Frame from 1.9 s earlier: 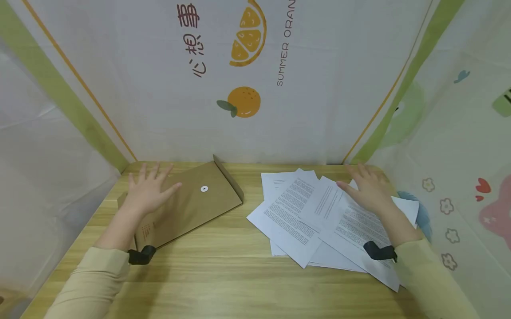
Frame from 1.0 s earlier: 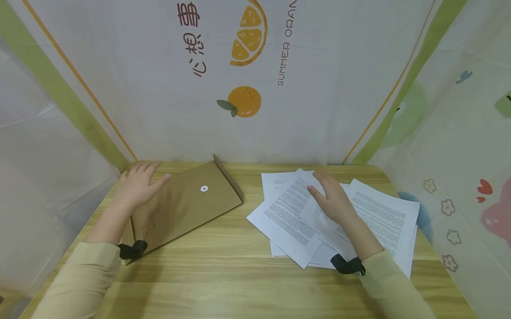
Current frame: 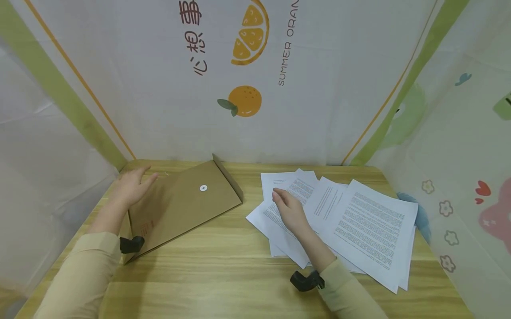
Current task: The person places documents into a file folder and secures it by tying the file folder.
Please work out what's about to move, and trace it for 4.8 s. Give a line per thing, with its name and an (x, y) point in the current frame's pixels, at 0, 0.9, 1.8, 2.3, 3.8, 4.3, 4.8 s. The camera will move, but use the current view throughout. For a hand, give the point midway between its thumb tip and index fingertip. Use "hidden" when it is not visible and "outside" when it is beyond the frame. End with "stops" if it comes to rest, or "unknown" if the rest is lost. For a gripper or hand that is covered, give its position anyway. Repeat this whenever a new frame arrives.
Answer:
left hand: (149, 169) (145, 172) (151, 176) (154, 180) (146, 183) (146, 176) (148, 169)
right hand: (269, 191) (243, 209) (231, 210) (227, 211) (219, 212) (224, 212) (232, 206)

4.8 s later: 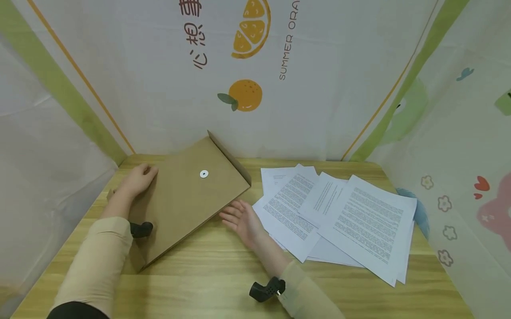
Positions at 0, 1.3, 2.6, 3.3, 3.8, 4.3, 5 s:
brown kraft file folder: (184, 198) (201, 207) (205, 211) (201, 211) (197, 213) (194, 214) (192, 216)
left hand: (147, 164) (185, 165) (194, 174) (200, 192) (213, 203) (229, 219) (226, 225)
right hand: (232, 202) (260, 207) (247, 224) (242, 221) (237, 229) (233, 237) (234, 241)

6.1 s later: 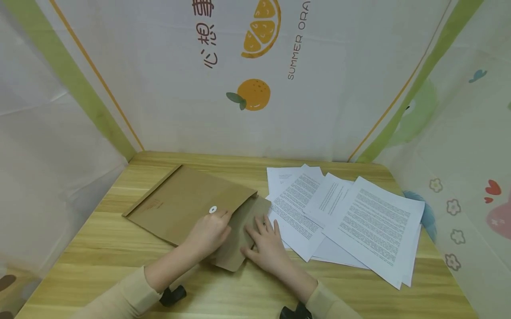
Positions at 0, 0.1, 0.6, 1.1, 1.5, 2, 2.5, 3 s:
left hand: (225, 220) (225, 220) (224, 221) (229, 228) (230, 231) (230, 234) (233, 230) (250, 215)

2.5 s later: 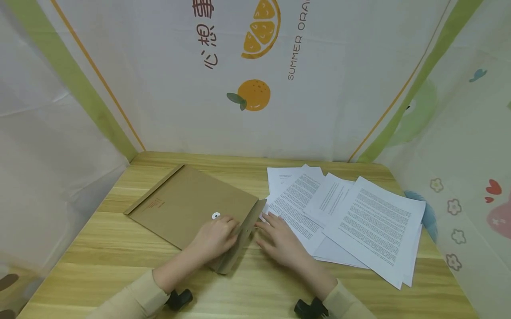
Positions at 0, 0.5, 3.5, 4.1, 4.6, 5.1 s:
left hand: (233, 230) (250, 215) (331, 215) (332, 222) (333, 222) (331, 215)
right hand: (252, 233) (284, 217) (406, 236) (408, 224) (413, 228) (421, 236)

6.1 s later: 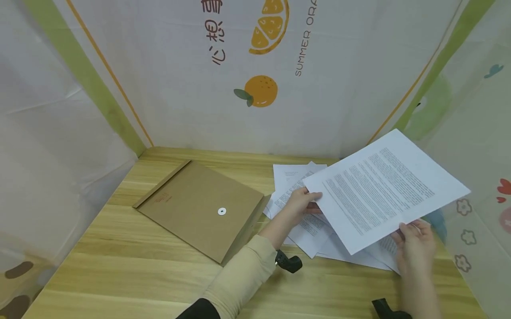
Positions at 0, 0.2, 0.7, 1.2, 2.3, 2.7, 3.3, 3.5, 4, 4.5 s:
printed white paper sheet: (379, 187) (373, 184) (356, 185) (347, 182) (312, 209) (304, 213) (305, 226) (306, 230) (310, 237) (309, 240)
left hand: (319, 194) (322, 198) (316, 198) (302, 193) (263, 199) (253, 199) (241, 208) (239, 219) (238, 223) (232, 231)
right hand: (401, 220) (395, 218) (381, 213) (384, 206) unknown

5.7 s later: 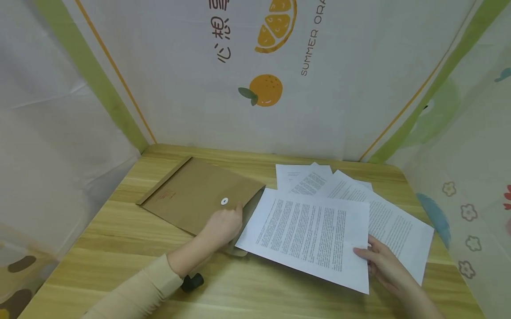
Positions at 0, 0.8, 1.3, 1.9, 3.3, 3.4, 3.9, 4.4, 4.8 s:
brown kraft file folder: (204, 200) (206, 200) (209, 201) (210, 202) (212, 203) (212, 203) (213, 203) (219, 203) (221, 203)
printed white paper sheet: (307, 233) (298, 226) (278, 220) (262, 214) (253, 216) (253, 216) (251, 220) (261, 225) (261, 220)
left hand: (233, 210) (236, 211) (239, 212) (241, 215) (244, 216) (244, 216) (244, 215) (251, 218) (253, 217)
right hand: (347, 240) (336, 232) (314, 223) (293, 215) (280, 206) (280, 206) (277, 211) (265, 211) (260, 208)

